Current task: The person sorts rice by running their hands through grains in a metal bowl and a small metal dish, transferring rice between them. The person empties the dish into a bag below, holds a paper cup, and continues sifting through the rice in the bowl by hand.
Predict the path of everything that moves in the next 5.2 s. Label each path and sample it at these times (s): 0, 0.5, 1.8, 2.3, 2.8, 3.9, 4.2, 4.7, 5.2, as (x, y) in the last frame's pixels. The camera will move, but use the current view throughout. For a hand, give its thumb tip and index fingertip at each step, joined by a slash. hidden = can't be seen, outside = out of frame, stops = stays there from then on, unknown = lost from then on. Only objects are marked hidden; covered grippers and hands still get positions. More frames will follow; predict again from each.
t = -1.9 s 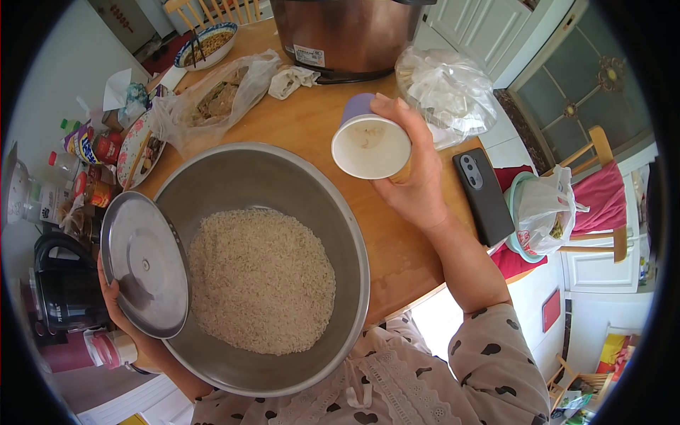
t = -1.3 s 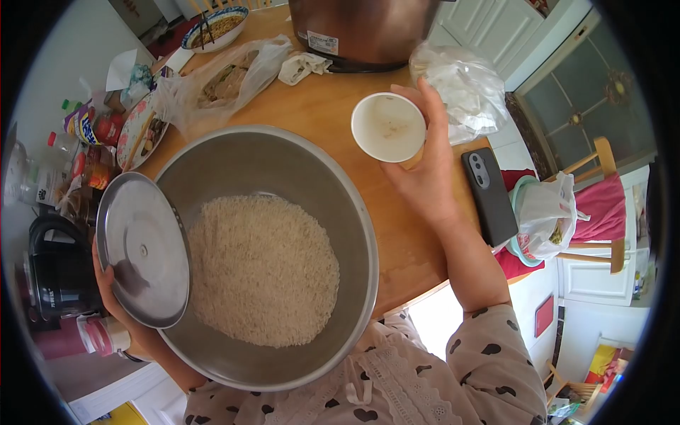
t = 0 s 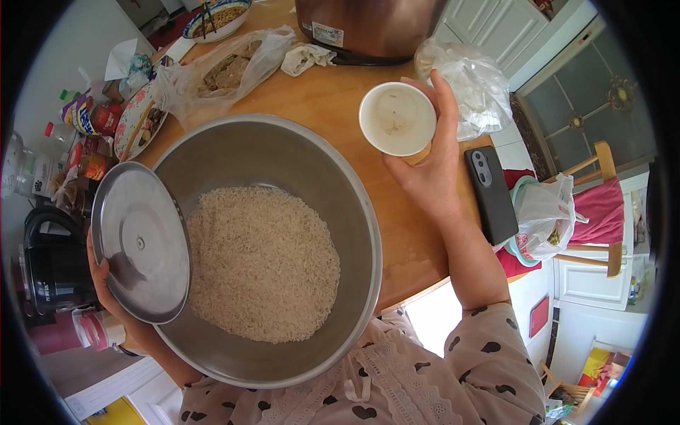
paper cup: (397, 119) hidden (378, 133) (378, 134) hidden (331, 172) stops
small metal dish: (140, 243) (140, 243) (140, 243) (141, 244) (141, 244) (148, 229) (129, 238) stops
white rice grains: (263, 263) (263, 263) (263, 263) (263, 263) (263, 263) (263, 263) (263, 263) (256, 278) (252, 283)
left hand: (100, 261)/(95, 223) (99, 260)/(96, 223) (101, 261)/(97, 223) (100, 261)/(96, 223) (100, 261)/(97, 224) (97, 266)/(94, 223) (92, 284)/(83, 239) (94, 276)/(85, 232) (94, 274)/(84, 231)

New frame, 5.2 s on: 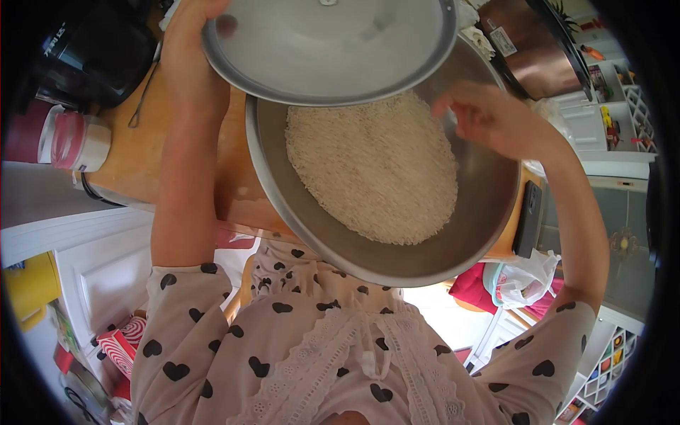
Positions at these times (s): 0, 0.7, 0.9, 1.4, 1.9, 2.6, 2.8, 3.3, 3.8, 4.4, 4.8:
small metal dish: (328, 13) (328, 19) (330, 21) (321, 15) (317, 14) (317, 20) (316, 14) (319, 19) (321, 21) (319, 27) (316, 25)
left hand: outside (215, 2)/outside outside outside outside (206, 1)/outside (206, 0)/outside (212, 1)/outside outside outside outside
right hand: (461, 129)/(442, 116) (409, 206)/(376, 185) (459, 221)/(425, 210) (442, 129)/(415, 105) (477, 186)/(445, 178) (461, 228)/(422, 218) (424, 115)/(394, 103) (389, 181)/(352, 166) (380, 88)/(362, 76) (389, 207)/(363, 206) (377, 85)/(360, 73)

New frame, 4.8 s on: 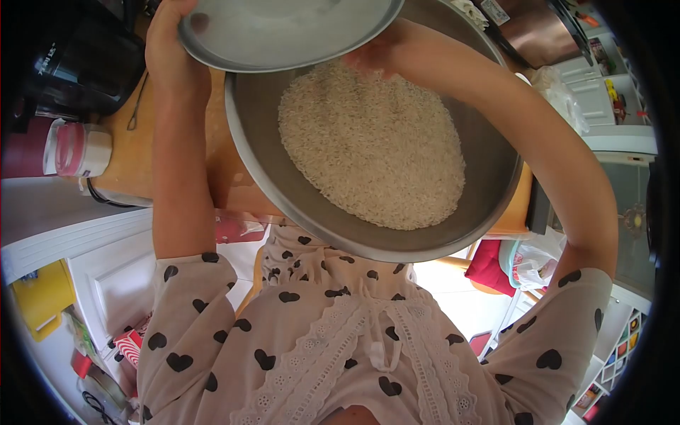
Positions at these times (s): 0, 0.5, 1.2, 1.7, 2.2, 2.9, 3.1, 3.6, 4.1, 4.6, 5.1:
small metal dish: (289, 6) (289, 10) (284, 7) (287, 14) (285, 14) (310, 24) (322, 29) (331, 49) (325, 36) stops
white rice grains: (372, 143) (369, 139) (374, 145) (372, 142) (374, 140) (372, 145) (372, 151) (382, 154) (377, 157) (375, 152) (386, 151)
left hand: outside outside outside (170, 6)/outside outside outside (225, 4)/outside (248, 15)/outside (236, 6)/outside (245, 8)/outside (246, 9)/outside
right hand: (360, 58)/(343, 49) (370, 155)/(347, 159) (299, 90)/(300, 92) (437, 209)/(429, 204) (425, 135)/(434, 130) (415, 220)/(410, 177) (410, 198)/(410, 196) (392, 23)/(367, 17) (429, 144)/(426, 115) (406, 191)/(392, 191) (449, 26)/(417, 3)

